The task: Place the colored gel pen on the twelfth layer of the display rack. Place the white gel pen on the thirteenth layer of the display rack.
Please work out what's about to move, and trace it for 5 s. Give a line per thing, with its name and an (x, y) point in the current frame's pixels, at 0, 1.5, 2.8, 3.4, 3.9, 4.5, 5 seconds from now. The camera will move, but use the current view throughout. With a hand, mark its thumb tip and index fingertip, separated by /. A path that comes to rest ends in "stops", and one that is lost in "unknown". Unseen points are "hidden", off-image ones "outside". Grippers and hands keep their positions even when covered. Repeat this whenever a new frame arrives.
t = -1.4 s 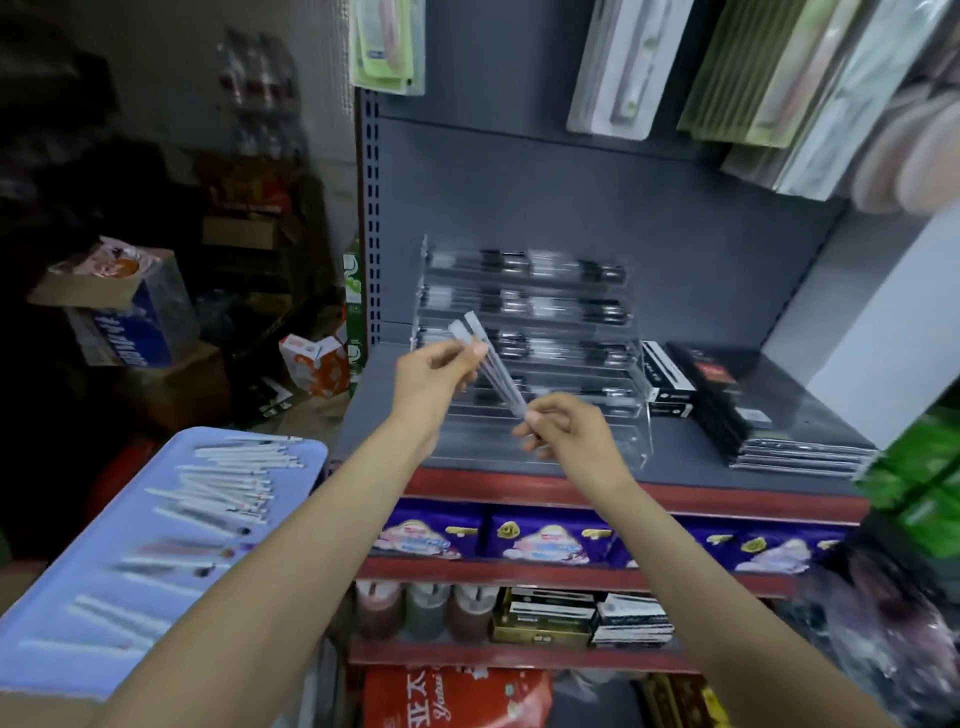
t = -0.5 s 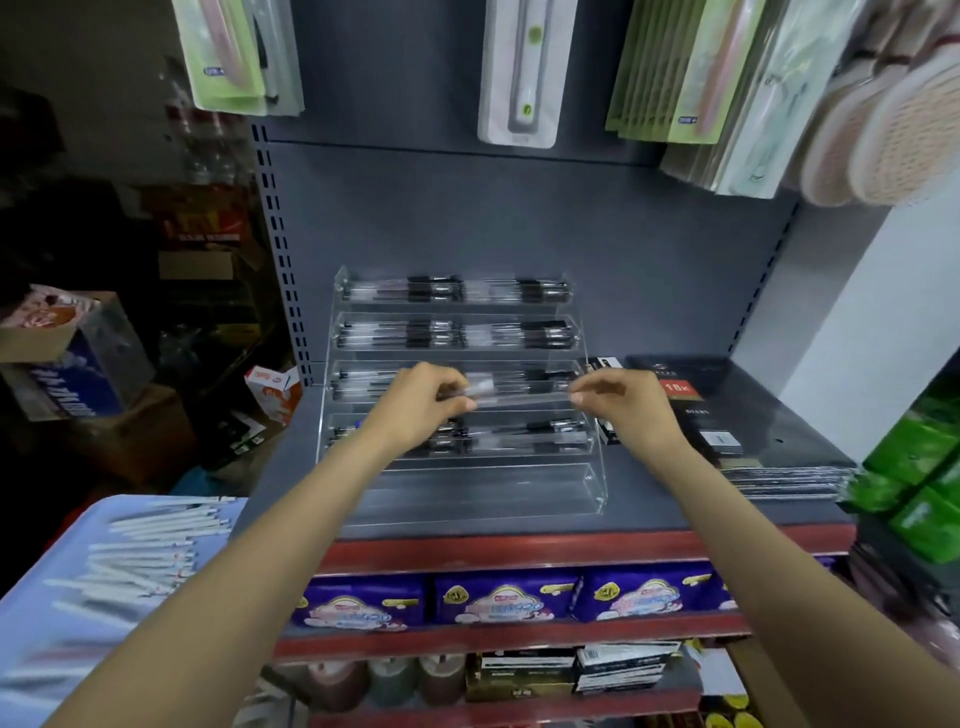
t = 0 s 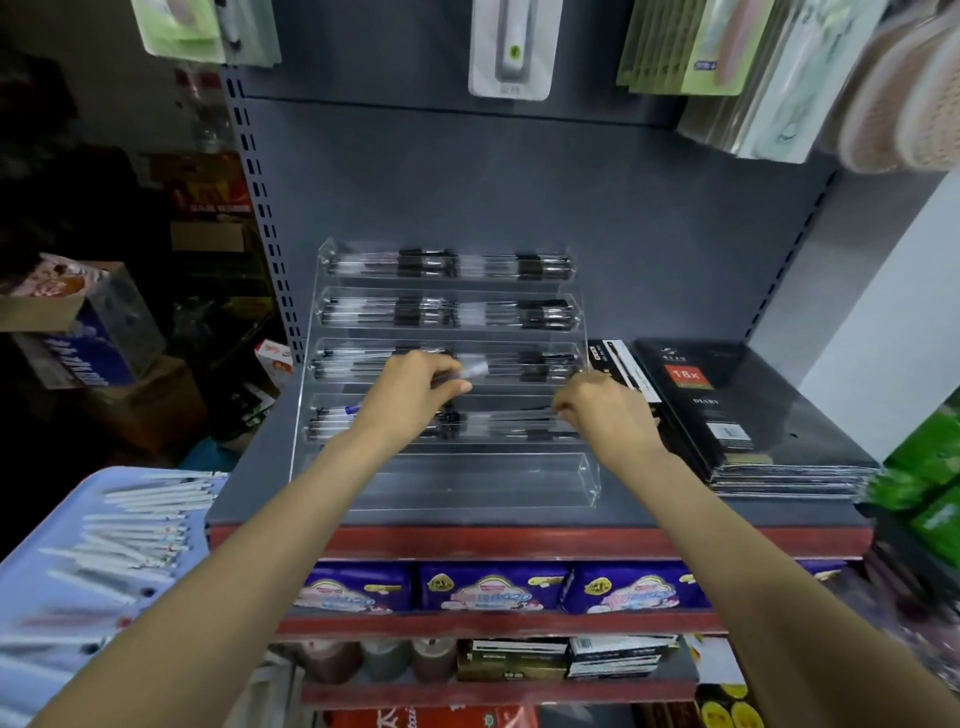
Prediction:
bunch of clear blue gel pens: (477, 369) (533, 400) (541, 417) (517, 420) stops
clear red gel pen: (63, 621) (63, 621) (63, 621) (63, 621) (63, 621) (59, 623) (24, 539)
clear blue gel pen: (42, 639) (42, 639) (42, 639) (42, 639) (42, 639) (54, 641) (38, 551)
left hand: (468, 379)/(461, 381) (492, 402)/(496, 399) (512, 401)/(518, 389) (67, 532)/(87, 524) outside/(13, 596) outside (18, 545)/(34, 550)
right hand: (563, 404)/(552, 400) (574, 395)/(571, 379) (580, 402)/(581, 371) (116, 509)/(104, 502) (95, 607)/(109, 595) (130, 621)/(130, 619) (53, 580)/(65, 580)

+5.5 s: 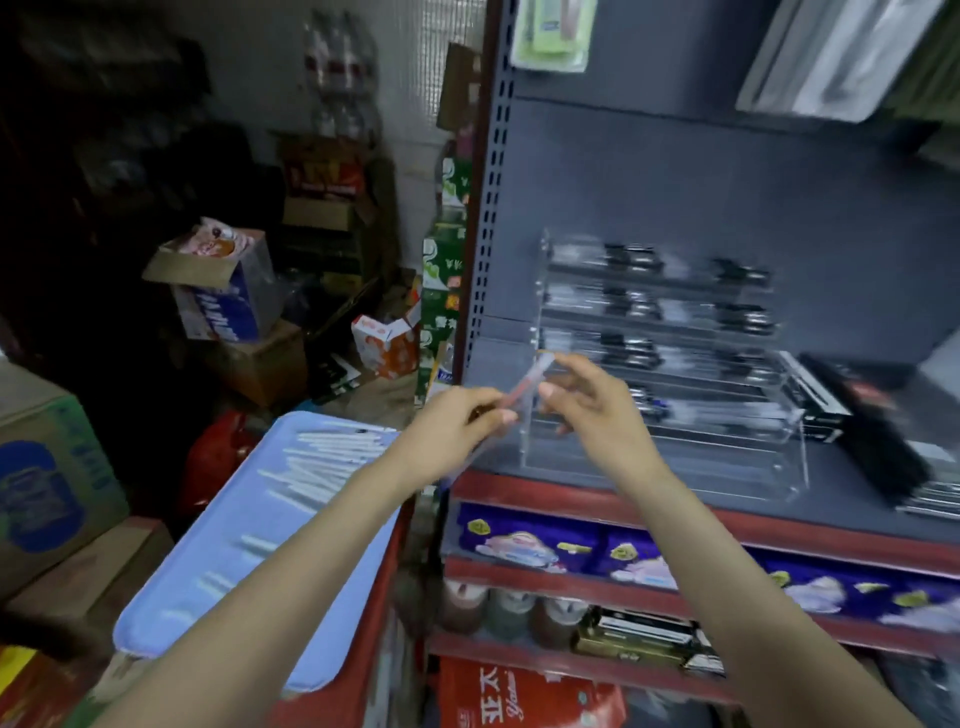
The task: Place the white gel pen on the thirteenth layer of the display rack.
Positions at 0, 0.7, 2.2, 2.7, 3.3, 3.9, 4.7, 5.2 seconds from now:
clear red gel pen: (518, 392) (594, 385) (595, 450) stops
clear blue gel pen: (522, 389) (605, 435) (594, 443) stops
clear dark-tipped gel pen: hidden (284, 555) (284, 555) (284, 555) (284, 555) (272, 558) (255, 561) (248, 509)
clear gel pen: hidden (290, 545) (290, 545) (290, 545) (290, 545) (288, 543) (287, 541) (305, 494)
left hand: (515, 410)/(513, 430) (575, 397)/(579, 377) (543, 438)/(524, 424) (477, 440)/(475, 421) (539, 431)/(527, 404) (355, 469)/(358, 460) (241, 546)/(256, 531) (263, 490)/(275, 501)
right hand: (541, 383)/(535, 358) (655, 430)/(650, 425) (644, 452)/(640, 451) (623, 437)/(616, 437) (612, 446)/(595, 446) (414, 471)/(400, 464) (331, 556)/(326, 567) (334, 511)/(336, 516)

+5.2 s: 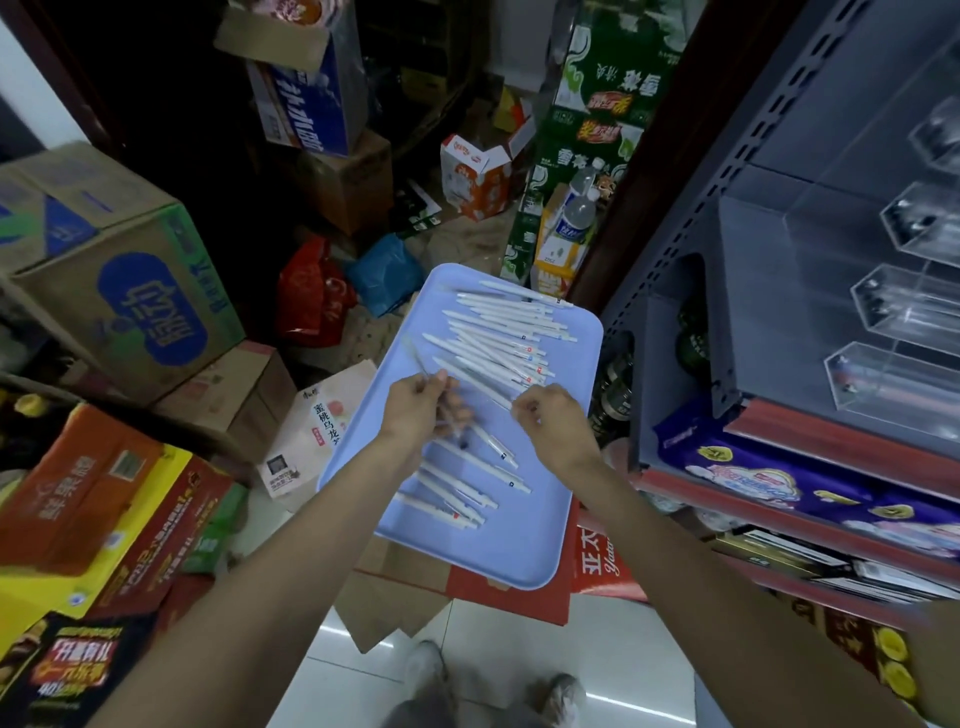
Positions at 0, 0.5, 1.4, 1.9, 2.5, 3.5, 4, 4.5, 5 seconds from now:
clear dark-tipped gel pen: (435, 393) (422, 392) outside outside outside outside stops
clear gel pen: (483, 378) (484, 360) outside (936, 397) outside stops
gray gel pen: (525, 293) (525, 293) (525, 293) (525, 293) (525, 293) (525, 293) (525, 293) (525, 293) (484, 302)
left hand: (445, 371)/(462, 387) (432, 375)/(452, 383) outside outside outside (892, 372)/(890, 349) (503, 328)/(507, 320) (439, 299)/(453, 272) (442, 295)/(449, 295)
right hand: (521, 405)/(517, 407) (515, 396)/(515, 402) outside outside outside outside (573, 329)/(556, 314) (516, 301)/(519, 285) (512, 315)/(517, 308)

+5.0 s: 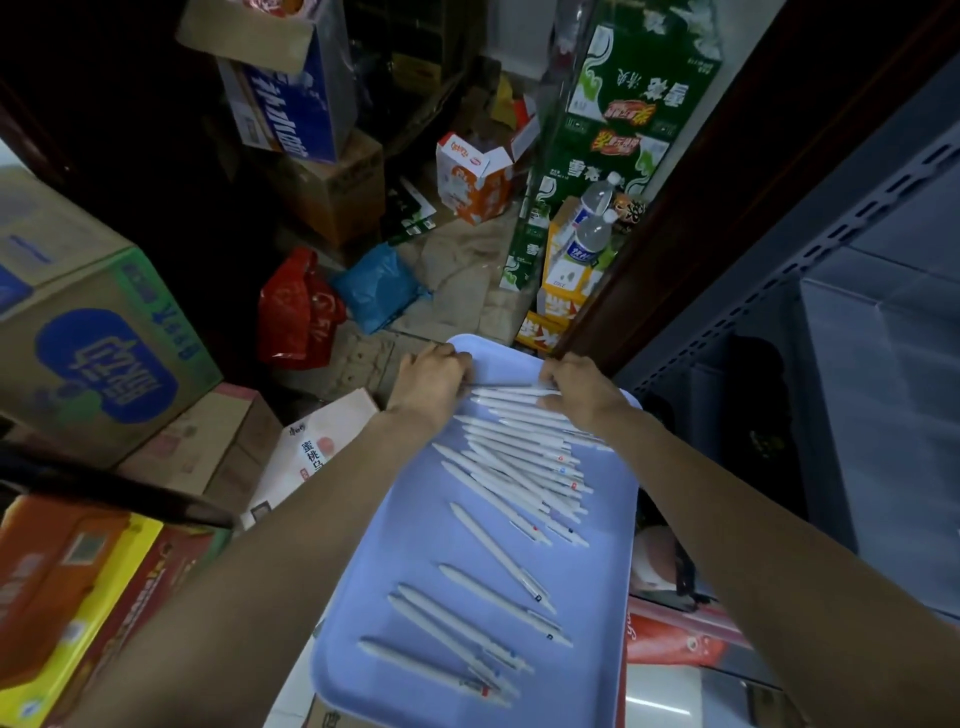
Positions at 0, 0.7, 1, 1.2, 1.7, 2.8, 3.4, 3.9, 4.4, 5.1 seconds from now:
gray gel pen: (507, 386) (511, 363) (671, 415) (831, 498) outside outside outside outside outside outside
white gel pen: (513, 392) (612, 356) (720, 431) (898, 522) outside outside outside outside stops
white gel pen: (518, 399) (598, 347) (696, 401) (876, 495) outside outside outside outside outside outside
left hand: (456, 375)/(464, 373) (477, 368)/(483, 360) (663, 381)/(665, 379) (876, 439)/(874, 431) outside outside outside outside outside outside
right hand: (539, 398)/(544, 385) (604, 362)/(611, 372) (699, 424)/(699, 437) (865, 511)/(857, 510) outside outside outside outside outside outside

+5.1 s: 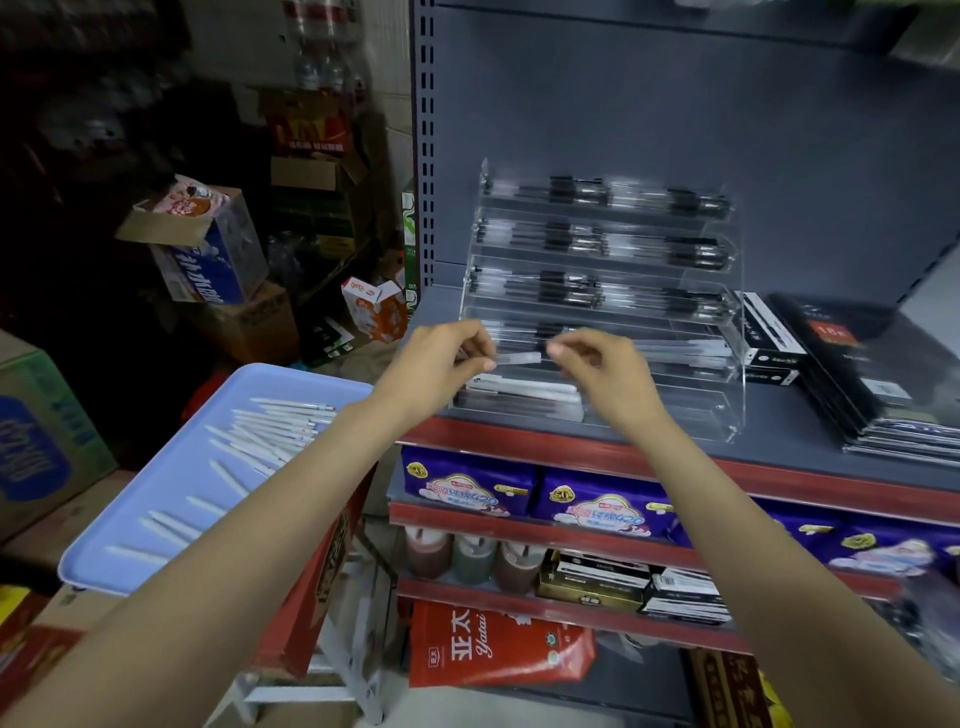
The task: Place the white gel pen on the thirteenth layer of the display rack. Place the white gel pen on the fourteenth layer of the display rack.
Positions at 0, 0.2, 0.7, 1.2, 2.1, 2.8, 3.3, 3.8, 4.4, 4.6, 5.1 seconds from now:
gray gel pen: (510, 359) (527, 366) (514, 392) hidden hidden hidden hidden hidden hidden hidden hidden
white gel pen: hidden hidden hidden hidden (295, 406) (293, 408) (247, 363) (355, 336) (541, 381) (518, 391) (533, 382)
white gel pen: hidden hidden hidden hidden (296, 415) (295, 417) (250, 372) (361, 345) (459, 330) (484, 334) (537, 375)
white gel pen: hidden hidden hidden hidden (271, 416) (271, 416) (239, 377) (350, 346) (455, 334) (481, 339) (513, 380)
left hand: (494, 358)/(491, 354) (515, 369)/(515, 362) (457, 371)/(447, 349) (411, 374)/(412, 361) (238, 428)/(251, 402) (246, 418)/(259, 408) (264, 363)/(268, 376) (367, 352)/(361, 374) (456, 349)/(447, 378) (475, 357)/(478, 368) (520, 394)/(524, 393)
right hand: (549, 351)/(545, 348) (550, 365)/(545, 363) (566, 394)/(562, 393) (466, 372)/(452, 365) (319, 422)/(326, 410) (311, 429)/(321, 428) (241, 390)/(257, 402) (381, 319)/(383, 298) (578, 375)/(583, 370) (560, 392)/(553, 389) (572, 377)/(564, 346)

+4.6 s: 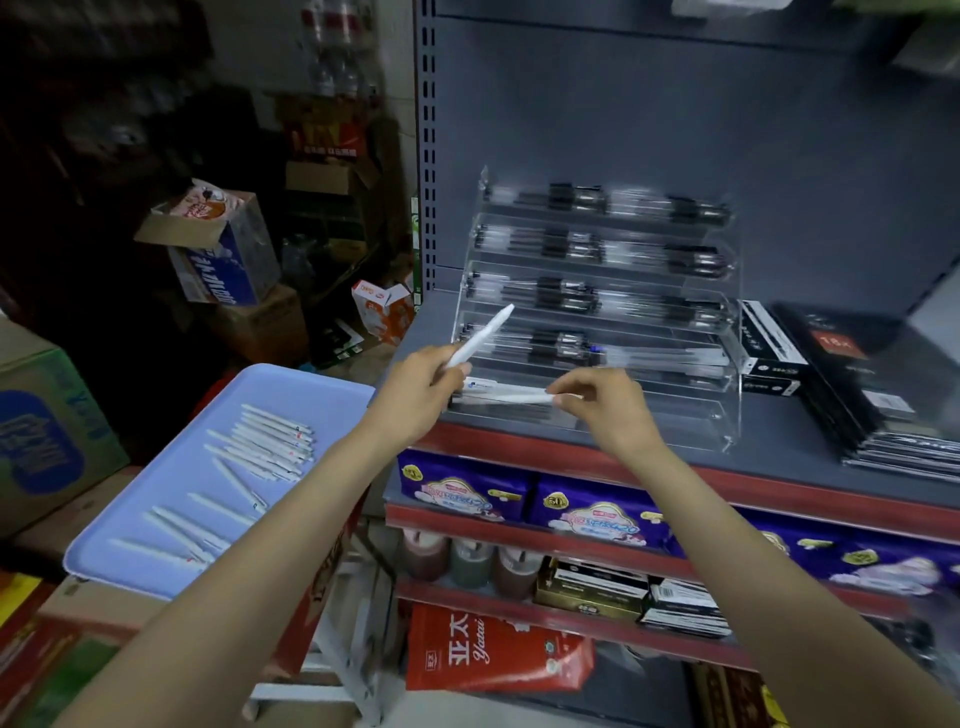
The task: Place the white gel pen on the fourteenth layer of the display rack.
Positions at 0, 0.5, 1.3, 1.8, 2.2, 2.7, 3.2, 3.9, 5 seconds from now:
white gel pen: (477, 339) (529, 380) (659, 414) (663, 419) (663, 419) (663, 419) (663, 419) (663, 419) hidden
white gel pen: (473, 344) (504, 385) (642, 391) (655, 392) (667, 404) (670, 415) (682, 410) (641, 407) hidden
left hand: (468, 361)/(470, 373) (511, 399)/(516, 398) (626, 398)/(617, 389) (636, 391)/(633, 388) (628, 396)/(629, 392) (639, 412)/(632, 408) (642, 411)/(630, 400) (394, 405)/(400, 397) (135, 534)/(148, 519)
right hand: (553, 397)/(546, 394) (562, 383)/(556, 352) (730, 410)/(727, 395) (672, 400)/(665, 388) (715, 398)/(726, 374) (727, 417)/(728, 398) (727, 414)/(730, 398) (443, 416)/(425, 404) (179, 558)/(197, 551)

